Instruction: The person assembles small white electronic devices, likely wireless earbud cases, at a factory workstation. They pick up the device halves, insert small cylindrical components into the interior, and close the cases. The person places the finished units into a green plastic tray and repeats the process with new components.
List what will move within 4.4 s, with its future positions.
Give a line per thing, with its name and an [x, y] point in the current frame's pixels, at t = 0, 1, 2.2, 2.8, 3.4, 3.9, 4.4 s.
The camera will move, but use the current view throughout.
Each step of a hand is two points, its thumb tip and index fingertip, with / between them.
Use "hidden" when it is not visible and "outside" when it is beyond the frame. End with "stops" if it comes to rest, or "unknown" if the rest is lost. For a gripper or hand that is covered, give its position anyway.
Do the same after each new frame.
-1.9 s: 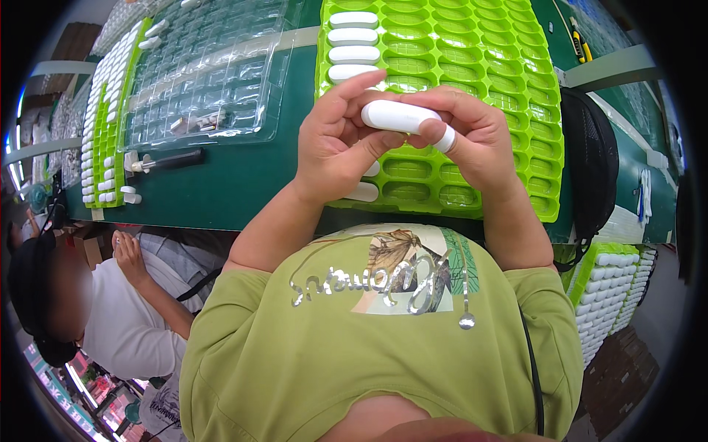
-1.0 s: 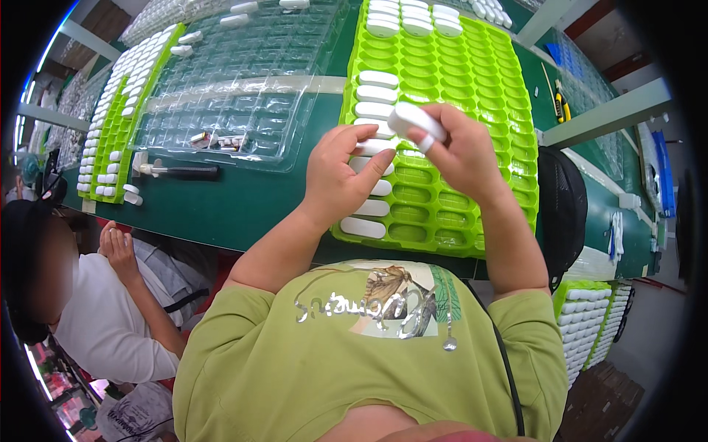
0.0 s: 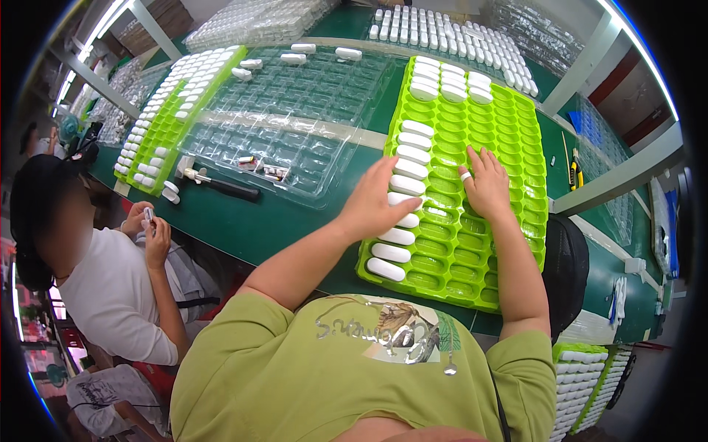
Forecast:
white earbud case with hinged lid: [348, 53] [351, 43] [391, 166] [389, 167] [387, 167] [401, 201] [389, 187]
white case insert with battery: [274, 172] [274, 172] [274, 172] [278, 169] [428, 122] [417, 171] [413, 192]
left hand: [415, 200]/[395, 156] [352, 50]/[351, 44] [405, 185]/[387, 142] [410, 187]/[389, 145] [401, 192]/[388, 146] [389, 233]/[409, 184] [367, 207]/[404, 174]
right hand: [462, 168]/[472, 148] [459, 176]/[471, 153] [410, 154]/[408, 146] [295, 168]/[299, 162] [445, 126]/[433, 119] [425, 165]/[414, 159] [407, 176]/[407, 169]

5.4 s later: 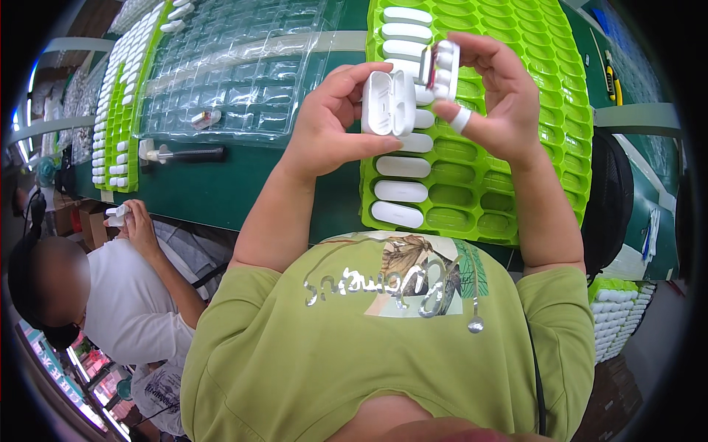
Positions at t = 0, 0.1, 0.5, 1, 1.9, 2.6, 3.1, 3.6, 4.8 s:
white earbud case with hinged lid: [388, 103] [390, 106] [399, 113] [417, 109] [424, 101] [422, 102] [423, 102] [414, 106] [409, 123]
white case insert with battery: [440, 70] [422, 91] [406, 111] [419, 109] [419, 104] [417, 105] [419, 102] [415, 104] [421, 122]
left hand: [392, 146]/[390, 67] [399, 144]/[390, 68] [413, 151]/[396, 81] [427, 148]/[414, 79] [439, 148]/[418, 85] [435, 146]/[417, 85] [434, 146]/[416, 82] [422, 145]/[409, 74] [410, 158]/[409, 91]
right hand: [434, 106]/[449, 39] [428, 124]/[431, 53] [420, 138]/[409, 78] [431, 131]/[427, 72] [439, 127]/[436, 65] [436, 129]/[434, 67] [436, 128]/[432, 67] [428, 129]/[422, 69] [427, 145]/[427, 84]

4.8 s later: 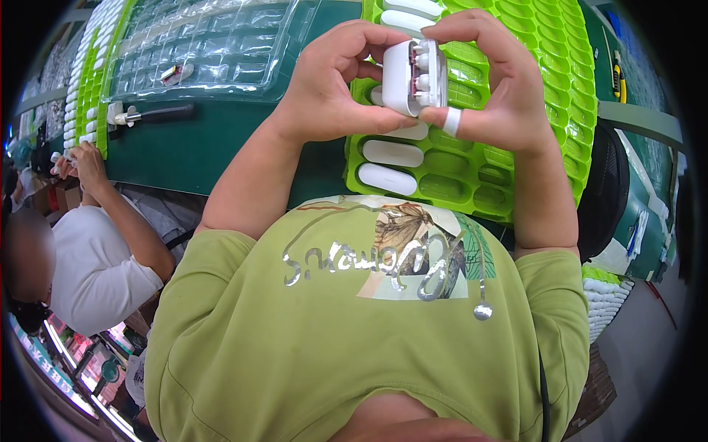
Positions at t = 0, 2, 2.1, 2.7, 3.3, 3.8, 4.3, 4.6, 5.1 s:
white earbud case with hinged lid: [409, 77] [410, 82] [410, 78] [411, 85] [426, 70] [410, 3] outside hidden outside
left hand: [405, 117]/[411, 44] [404, 119]/[411, 46] [408, 117]/[411, 43] [409, 125]/[410, 54] [424, 113]/[424, 40] outside unknown
right hand: [429, 104]/[435, 37] [425, 121]/[414, 47] [421, 118]/[413, 43] [430, 118]/[412, 52] [438, 97]/[427, 49] [430, 30]/outside unknown

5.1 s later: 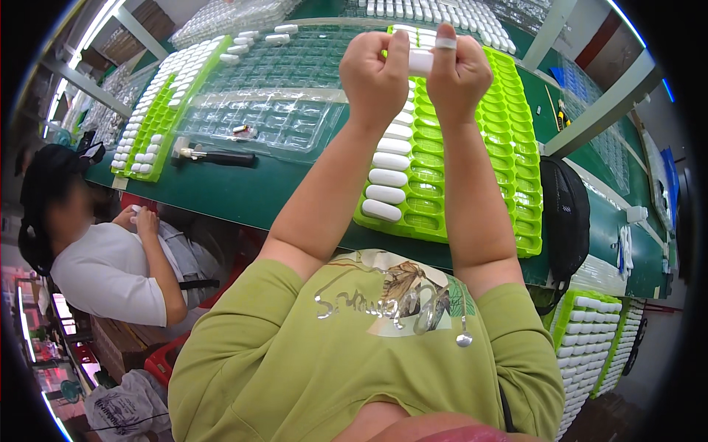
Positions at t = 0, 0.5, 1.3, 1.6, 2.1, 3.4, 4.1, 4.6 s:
white earbud case with hinged lid: [419, 62] [384, 154] [367, 188] [305, 195] [284, 207] [298, 204] stops
white case insert with battery: hidden [391, 160] [367, 195] [307, 202] [286, 213] [302, 209] stops
black-handled mallet with taped head: [215, 156] [215, 156] [215, 156] [215, 156] [213, 159] [320, 203] [317, 182] [339, 230]
left hand: [399, 33]/[399, 53] [373, 157]/[381, 158] [360, 206]/[350, 181] [315, 214]/[281, 191] [289, 215]/[275, 218] [297, 217]/[294, 210] [302, 222]/[299, 212] [304, 218]/[301, 210]
right hand: [439, 26]/[442, 60] [391, 159]/[410, 148] [372, 189]/[364, 182] [315, 192]/[314, 190] [244, 159]/[242, 150] [325, 219]/[339, 201] [315, 180]/[332, 177] [349, 205]/[349, 196]

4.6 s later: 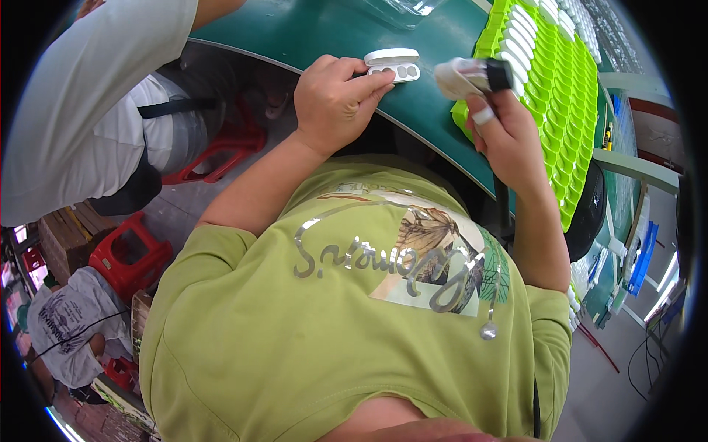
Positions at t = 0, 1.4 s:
black-handled mallet with taped head: [489, 127] [461, 103]
right hand: [470, 100]/[461, 89] [448, 72]/[456, 78]

